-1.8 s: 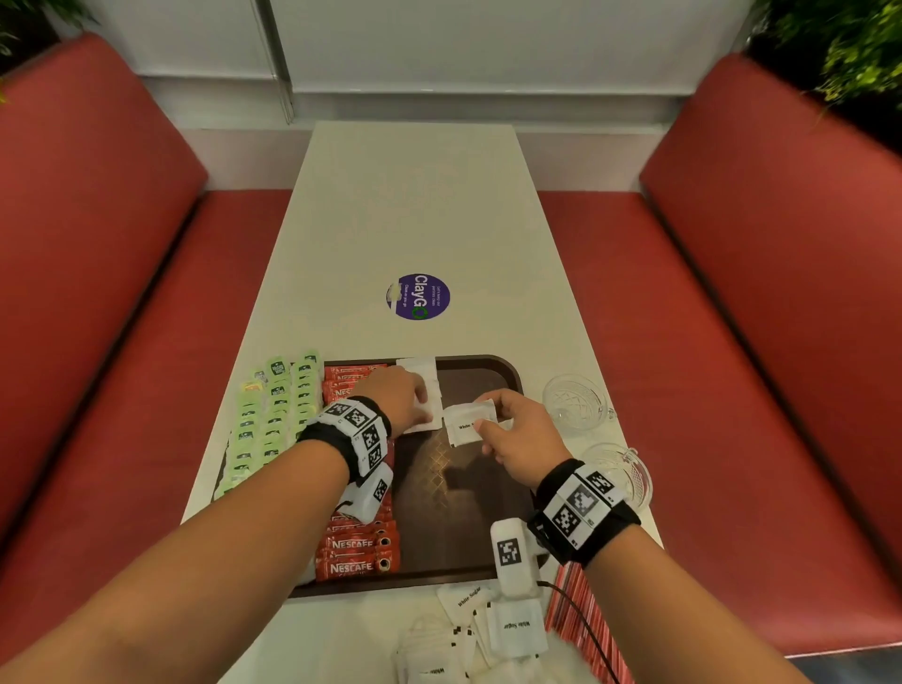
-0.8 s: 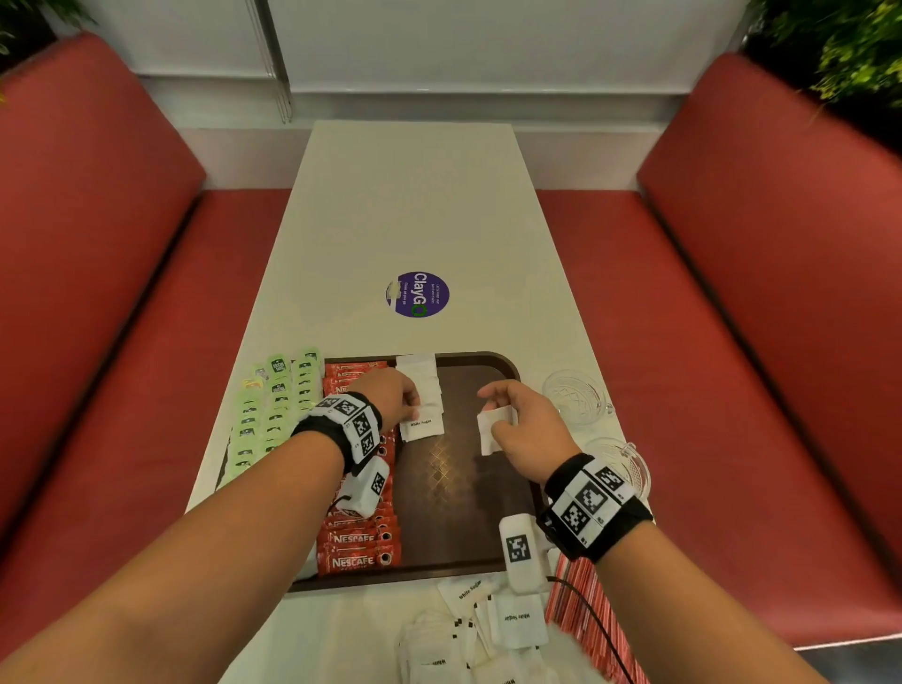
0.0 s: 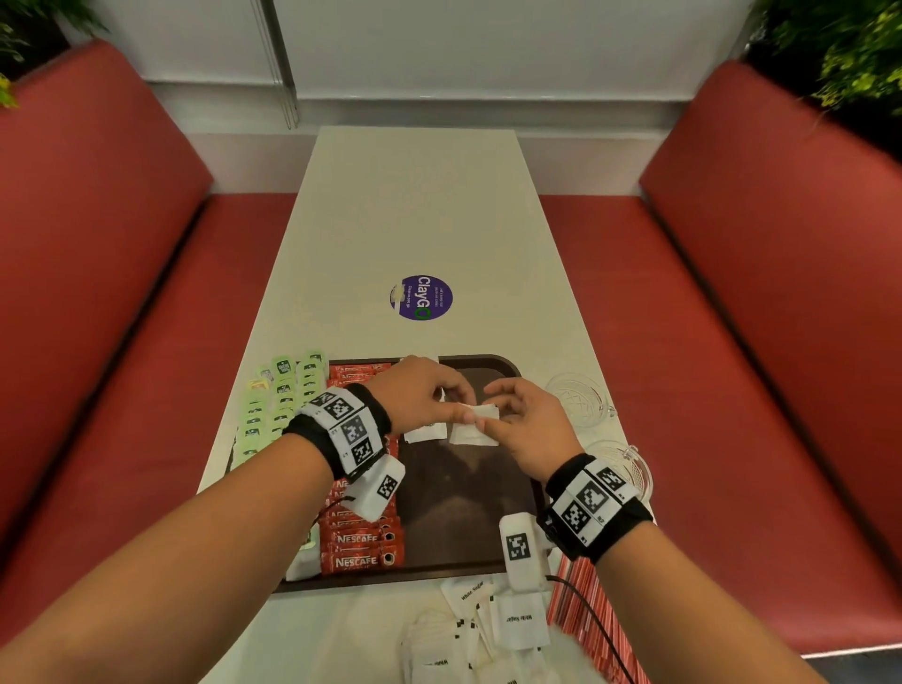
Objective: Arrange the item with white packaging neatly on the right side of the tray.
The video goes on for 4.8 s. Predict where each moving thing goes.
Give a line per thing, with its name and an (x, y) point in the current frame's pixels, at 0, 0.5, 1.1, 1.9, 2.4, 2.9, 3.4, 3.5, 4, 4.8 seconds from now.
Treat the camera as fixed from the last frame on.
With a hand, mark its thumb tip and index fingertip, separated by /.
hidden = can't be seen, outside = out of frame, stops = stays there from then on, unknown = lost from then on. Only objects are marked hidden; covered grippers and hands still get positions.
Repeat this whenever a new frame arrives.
white sugar packet: (474, 426) (471, 417) (423, 433) (428, 440) (428, 440) (428, 440) hidden hidden hidden hidden
bunch of white sugar packets: hidden hidden hidden (502, 609) (505, 617) (485, 542) (467, 499) (475, 499) (492, 480) (488, 463)
white sugar packet: hidden hidden hidden hidden hidden hidden (446, 477) (439, 465) (431, 450) (427, 450)
left hand: (478, 415)/(474, 411) (479, 392)/(476, 379) (422, 415)/(424, 407) (497, 558)/(484, 553) (500, 643)/(483, 608) (491, 538)/(497, 518) (442, 471)/(451, 461) (431, 451)/(439, 440) (430, 435)/(429, 434) (465, 463)/(465, 454)
right hand: (475, 419)/(485, 393) (471, 420)/(482, 423) (478, 490)/(484, 471) (513, 613)/(505, 574) (514, 635)/(511, 596) (471, 568)/(487, 536) (462, 506)/(464, 497) (465, 502)/(468, 494) (490, 480)/(485, 464) (485, 459)/(482, 446)

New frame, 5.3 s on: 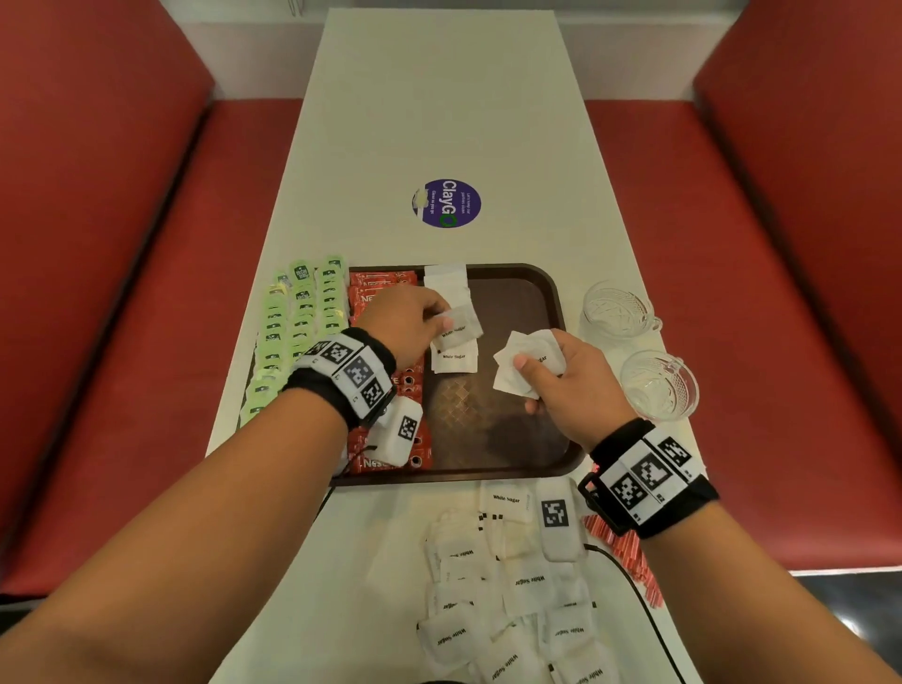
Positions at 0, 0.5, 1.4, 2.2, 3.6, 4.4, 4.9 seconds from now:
white sugar packet: (457, 327) (457, 366) hidden hidden hidden hidden hidden
white sugar packet: hidden hidden (485, 346) (456, 374) hidden hidden hidden
white sugar packet: hidden hidden hidden hidden (468, 357) (468, 393) (455, 397)
left hand: (450, 317)/(449, 317) (453, 352)/(443, 344) (473, 344)/(473, 343) (455, 362)/(452, 352) (462, 350)/(456, 343) (481, 401)/(474, 390) (468, 558)/(466, 516)
right hand: (518, 356)/(515, 347) (527, 364)/(517, 357) (536, 356)/(534, 347) (524, 356)/(505, 356) (498, 363)/(504, 355) (510, 521)/(505, 484) (507, 515)/(528, 493)

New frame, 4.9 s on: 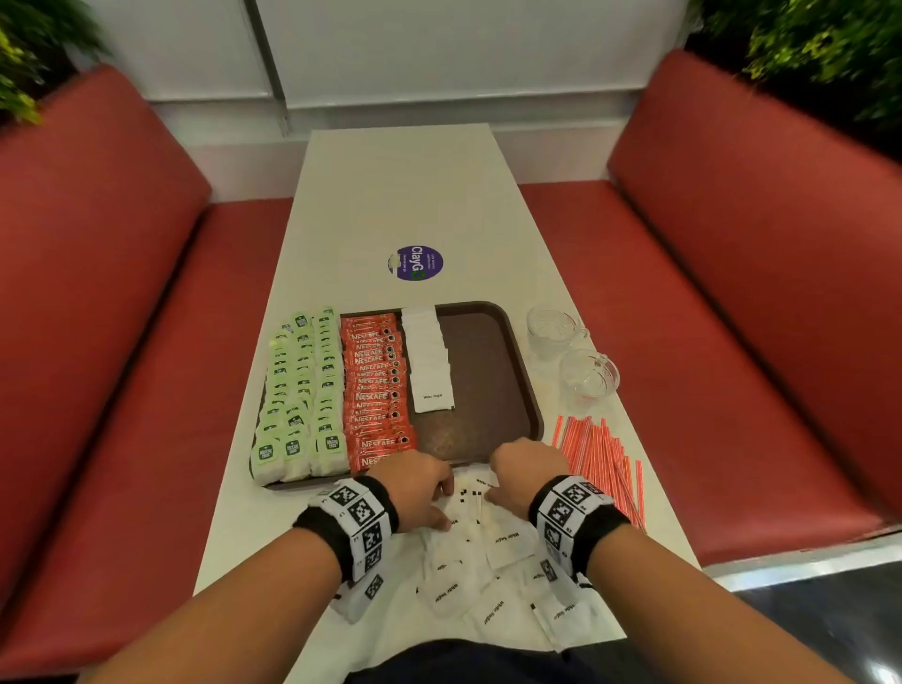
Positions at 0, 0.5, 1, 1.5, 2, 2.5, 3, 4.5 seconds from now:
bunch of white sugar packets: (475, 487) (474, 493) (489, 451) (447, 402) (463, 394) (496, 383) (502, 386) (514, 375)
white sugar packet: hidden hidden hidden hidden hidden (430, 376) (438, 404) hidden
left hand: (454, 523)/(450, 494) (447, 515)/(451, 485) (439, 482)/(436, 467) (434, 406)/(442, 375) (445, 407)/(442, 382) (417, 374)/(413, 381) (425, 399)/(412, 379) (431, 390)/(427, 391)
right hand: (484, 488)/(500, 473) (491, 491)/(498, 484) (493, 466)/(497, 457) (443, 424)/(432, 404) (452, 407)/(461, 394) (485, 387)/(489, 380) (493, 387)/(490, 382) (505, 376)/(502, 371)

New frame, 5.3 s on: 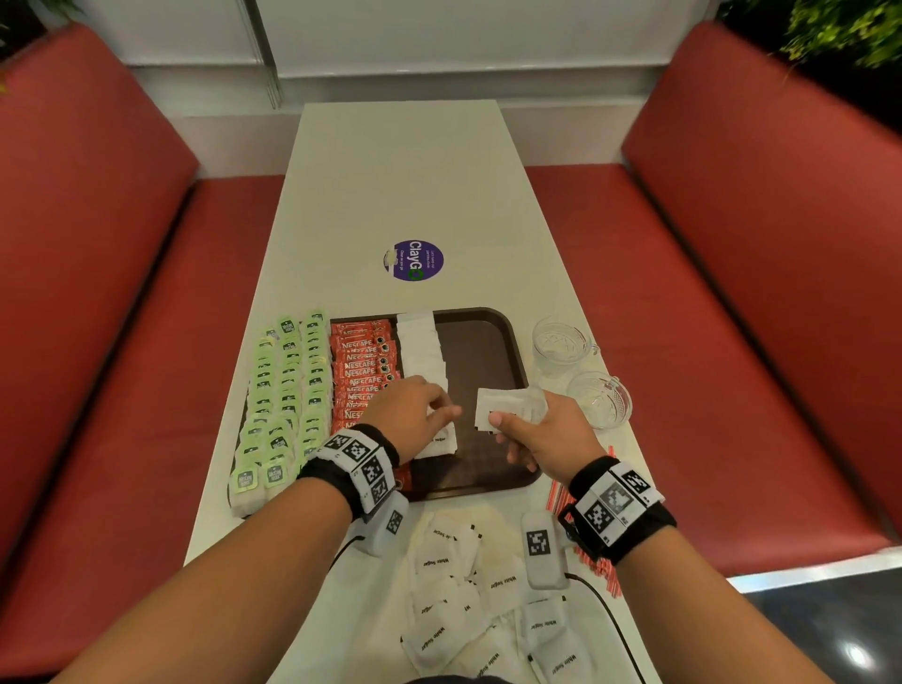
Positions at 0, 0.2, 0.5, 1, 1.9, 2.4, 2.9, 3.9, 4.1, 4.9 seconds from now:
bunch of white sugar packets: (509, 409) (503, 410) (504, 410) (516, 407) (508, 415) (526, 403) (507, 413) hidden hidden hidden
white sugar packet: hidden hidden (476, 412) (440, 440) (436, 456) (436, 456) hidden hidden hidden hidden
white sugar packet: hidden hidden hidden hidden hidden (448, 425) (440, 465) hidden hidden hidden
left hand: (460, 408)/(450, 410) (480, 403)/(475, 401) (467, 404)/(464, 399) (435, 433)/(428, 425) (465, 407)/(455, 413) (440, 416)/(438, 414) (439, 473)/(433, 441) (436, 469)/(430, 449) (441, 467)/(430, 435) (458, 542)/(461, 511)
right hand: (491, 414)/(499, 409) (482, 416)/(491, 414) (489, 412)/(485, 407) (508, 409)/(503, 401) (499, 422)/(502, 423) (514, 410)/(512, 401) (515, 424)/(514, 427) (470, 445)/(460, 449) (468, 452)/(456, 462) (493, 495)/(480, 487)

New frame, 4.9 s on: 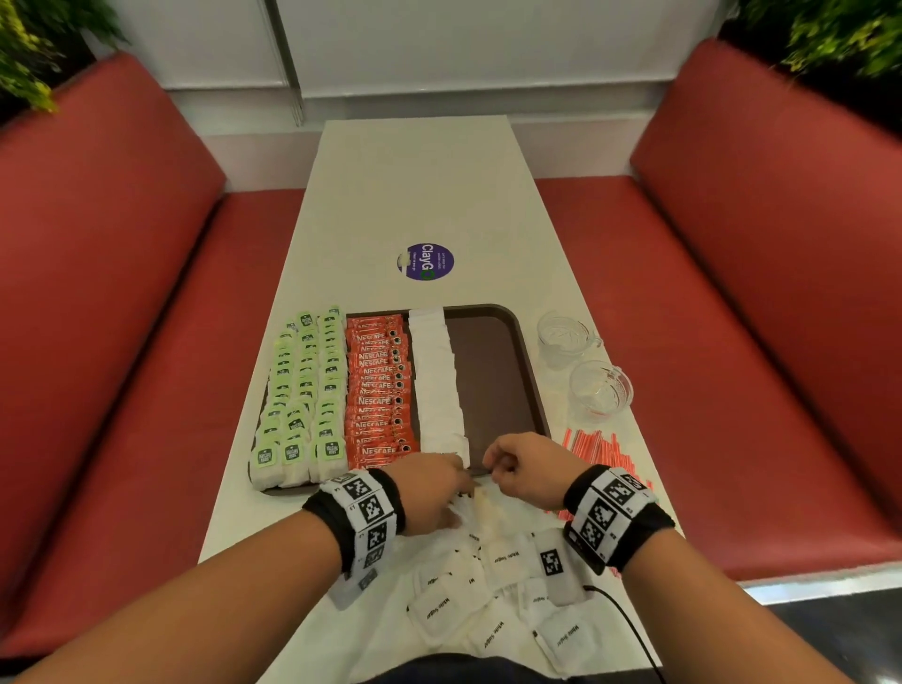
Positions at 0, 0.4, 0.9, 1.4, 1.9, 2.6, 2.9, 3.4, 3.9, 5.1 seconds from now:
bunch of white sugar packets: (469, 505) (487, 427) (485, 390) (492, 362) (499, 358) (483, 355) (484, 362) (494, 358) (487, 338) hidden
left hand: (463, 518)/(467, 491) (484, 436)/(475, 422) (478, 390)/(463, 390) (443, 296)/(444, 298) (451, 314)/(448, 308) (473, 318)/(471, 318) (461, 308)/(456, 307) (458, 318)/(455, 309) (486, 328)/(484, 328) (524, 533)/(516, 503)
right hand: (498, 473)/(485, 467) (473, 444)/(485, 437) (470, 393)/(492, 372) (483, 359)/(486, 351) (497, 355)/(494, 344) (482, 346)/(484, 335) (486, 356)/(490, 345) (502, 358)/(499, 337) (495, 349)/(501, 324) (538, 580)/(542, 528)

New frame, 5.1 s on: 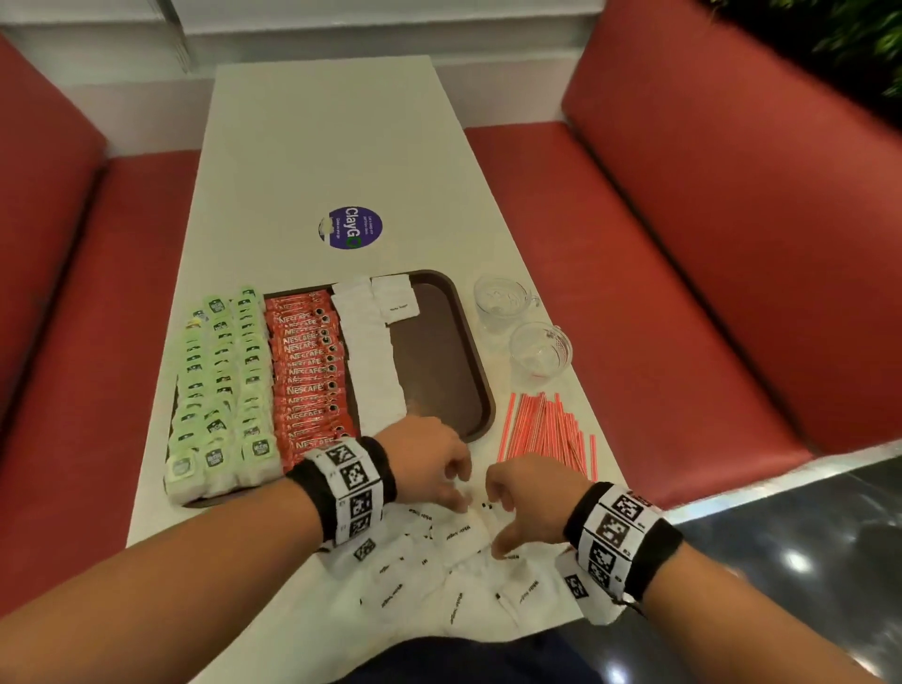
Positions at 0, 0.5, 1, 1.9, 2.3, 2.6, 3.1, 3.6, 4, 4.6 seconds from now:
bunch of white sugar packets: (472, 515) (458, 515) (440, 442) (436, 331) (451, 332) (445, 334) (445, 332) (440, 318) (463, 327) (463, 341)
white sugar packet: hidden hidden hidden (419, 332) (406, 302) (406, 311) (406, 318) hidden hidden hidden
white sugar packet: hidden hidden hidden hidden hidden hidden hidden (424, 319) (406, 323) (407, 319)
left hand: (472, 508)/(463, 478) (449, 533)/(444, 502) (420, 452)/(422, 443) (423, 324)/(421, 322) (401, 296)/(398, 294) (401, 305)/(403, 289) (409, 305)/(420, 302) (419, 301)/(420, 301) (398, 313)/(397, 311) (409, 329)/(402, 307)
right hand: (489, 552)/(492, 499) (478, 538)/(472, 504) (460, 457)/(461, 438) (425, 335)/(424, 329) (453, 336)/(438, 314) (441, 333)/(438, 329) (447, 334)/(439, 321) (444, 317)/(437, 319) (454, 330)/(448, 325) (454, 335)/(449, 333)

